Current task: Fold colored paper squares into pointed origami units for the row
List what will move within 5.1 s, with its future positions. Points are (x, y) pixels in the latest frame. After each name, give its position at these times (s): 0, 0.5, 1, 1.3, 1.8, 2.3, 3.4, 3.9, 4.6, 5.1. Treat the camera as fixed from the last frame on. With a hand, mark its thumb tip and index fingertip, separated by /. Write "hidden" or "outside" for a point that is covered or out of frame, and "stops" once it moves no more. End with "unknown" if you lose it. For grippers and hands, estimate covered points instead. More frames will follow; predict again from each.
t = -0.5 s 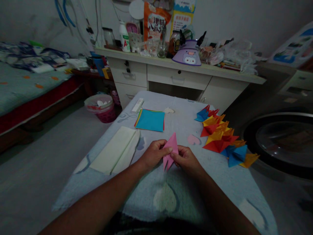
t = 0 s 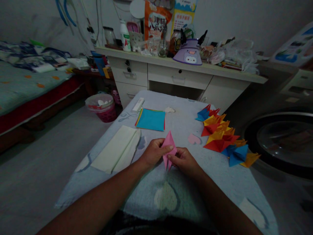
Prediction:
pink origami paper: (169, 149) (166, 152) (167, 147) (172, 146) (172, 152) stops
left hand: (174, 147)/(171, 149) (168, 141)/(166, 143) (162, 135)/(158, 136) (164, 142)/(165, 139) (170, 150)/(170, 152) (173, 153)/(173, 153) (176, 153)/(172, 156) (177, 154)/(172, 156) (178, 154)/(172, 159) (178, 152)/(173, 153)
right hand: (167, 156)/(169, 160) (165, 158)/(167, 163) (171, 151)/(173, 156) (178, 145)/(179, 149) (174, 150)/(176, 149) (173, 149)/(175, 150) (183, 144)/(180, 150) (175, 147)/(177, 151) (194, 138)/(189, 139) (177, 147)/(179, 151)

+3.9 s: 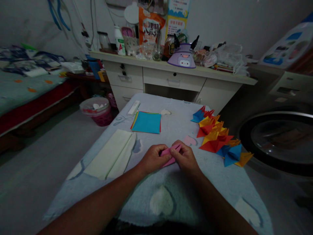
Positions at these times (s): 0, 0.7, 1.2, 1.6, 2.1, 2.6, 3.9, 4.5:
left hand: (173, 156)/(169, 158) (174, 156)/(168, 161) (174, 155)/(169, 156) (177, 157)/(171, 159) (175, 155)/(170, 158) (178, 160)/(171, 163) (166, 148)/(166, 148) (161, 158)/(165, 155)
right hand: (171, 150)/(173, 153) (189, 139)/(184, 141) (173, 149)/(174, 154) (179, 145)/(179, 149) (178, 145)/(177, 141) (184, 140)/(179, 143) (172, 155)/(171, 152) (171, 154)/(169, 155)

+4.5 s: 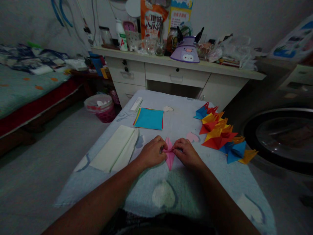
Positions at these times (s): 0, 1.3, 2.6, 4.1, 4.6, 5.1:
pink origami paper: (169, 153) (170, 155) (169, 153) (168, 147) (167, 144) (169, 140)
left hand: (163, 153)/(167, 151) (166, 148)/(169, 140) (165, 148)/(163, 137) (169, 145)/(169, 145) (168, 141)/(165, 138) (166, 144)/(167, 144)
right hand: (173, 150)/(171, 151) (170, 148)/(172, 147) (172, 149)/(174, 143) (172, 150)/(168, 145) (173, 148)/(171, 146) (173, 145)/(174, 146)

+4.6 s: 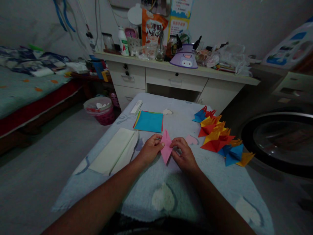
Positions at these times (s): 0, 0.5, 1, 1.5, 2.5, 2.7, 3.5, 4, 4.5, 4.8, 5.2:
pink origami paper: (166, 147) (169, 143) (169, 143) (168, 149) (167, 150) (169, 151) stops
left hand: (168, 144)/(165, 140) (166, 146)/(167, 147) (167, 148)/(166, 143) (166, 152)/(168, 144) (165, 153)/(164, 147) (166, 153)/(167, 147) (168, 155)/(170, 153) (170, 157)/(171, 155) stops
right hand: (173, 150)/(170, 148) (172, 147)/(174, 148) (172, 147)/(175, 142) (171, 151)/(172, 149) (174, 151)/(178, 146) (174, 150)/(173, 149) (174, 152)/(171, 145) stops

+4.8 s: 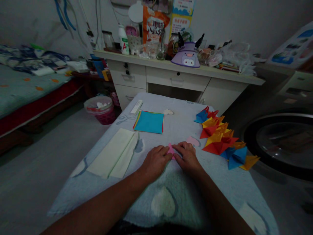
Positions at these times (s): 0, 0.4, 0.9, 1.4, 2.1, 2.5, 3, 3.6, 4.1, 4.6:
left hand: (169, 159)/(171, 156) (170, 160)/(172, 156) (169, 159)/(173, 156) (169, 158)/(173, 157) (169, 159)/(172, 157) (169, 158)/(171, 156) (169, 158)/(171, 157) (168, 158)/(169, 157) (168, 156)/(169, 150) (168, 157)/(169, 152)

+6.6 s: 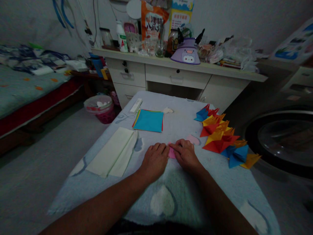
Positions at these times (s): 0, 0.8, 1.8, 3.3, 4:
left hand: (168, 155)/(170, 148) (168, 158)/(171, 154) (166, 150)/(166, 146) (167, 151)/(166, 153) (163, 146)/(162, 146)
right hand: (175, 151)/(168, 144) (176, 152)/(167, 144) (178, 147)/(175, 147) (172, 156)/(173, 151) (173, 150)/(175, 143)

